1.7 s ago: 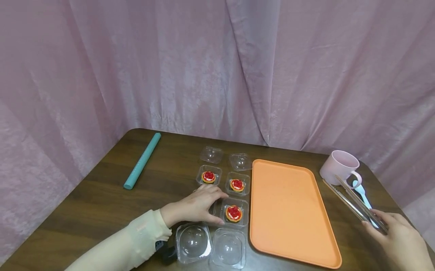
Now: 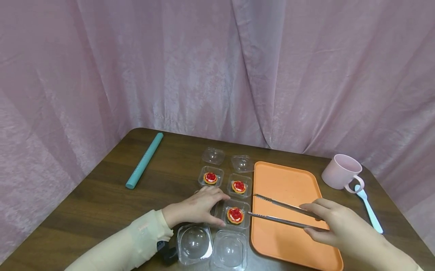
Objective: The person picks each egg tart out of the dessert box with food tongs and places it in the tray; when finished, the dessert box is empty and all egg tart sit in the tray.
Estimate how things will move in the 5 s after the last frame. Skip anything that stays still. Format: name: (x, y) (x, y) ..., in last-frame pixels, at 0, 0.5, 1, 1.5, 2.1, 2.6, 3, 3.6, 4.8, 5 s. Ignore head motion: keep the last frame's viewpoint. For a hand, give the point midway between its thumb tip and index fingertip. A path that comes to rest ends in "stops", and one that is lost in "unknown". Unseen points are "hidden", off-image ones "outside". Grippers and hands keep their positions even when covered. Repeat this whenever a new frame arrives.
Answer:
metal food tongs: (296, 215) (279, 221) (274, 222) (272, 222) (275, 220) (288, 216) (299, 216) (320, 223) (333, 244) (333, 243)
egg tart with red topping: (235, 215) (235, 215) (235, 215) (235, 215) (236, 212) (244, 203) (253, 200) (275, 205) (291, 227) (291, 227)
right hand: (298, 218) (280, 222) (273, 222) (269, 222) (273, 220) (283, 215) (294, 216) (317, 224) (333, 245) (332, 245)

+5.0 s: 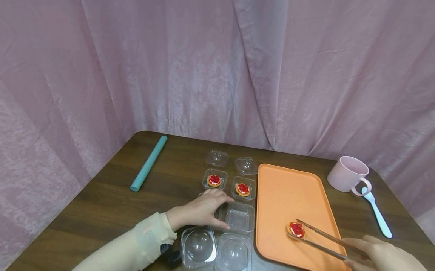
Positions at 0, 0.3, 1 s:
metal food tongs: (340, 248) (336, 248) (322, 236)
right hand: (339, 249) (334, 248) (319, 239)

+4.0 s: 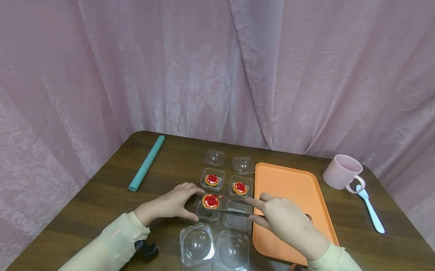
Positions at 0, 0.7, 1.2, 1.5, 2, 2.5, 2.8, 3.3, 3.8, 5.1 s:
metal food tongs: (251, 209) (276, 210) (295, 217) (302, 221) (312, 229) (316, 236) (315, 238) (316, 239) (314, 232) (282, 196)
egg tart with red topping: (211, 202) (232, 199) (248, 204) (256, 207) (266, 215) (270, 222) stops
left hand: (200, 205) (200, 205) (200, 205) (200, 205) (200, 205) (200, 205) (200, 205) (200, 204) (201, 198) (232, 180)
right hand: (245, 208) (270, 210) (287, 219) (293, 222) (304, 229) (307, 236) (307, 238) (311, 239) (311, 232) (276, 195)

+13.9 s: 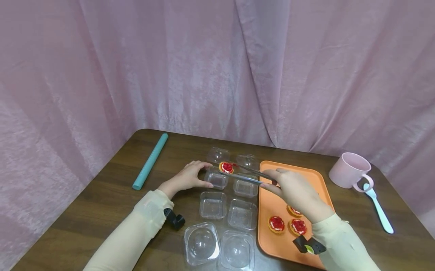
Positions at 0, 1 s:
metal food tongs: (262, 178) (294, 193)
egg tart with red topping: (226, 168) (251, 175)
right hand: (258, 182) (289, 194)

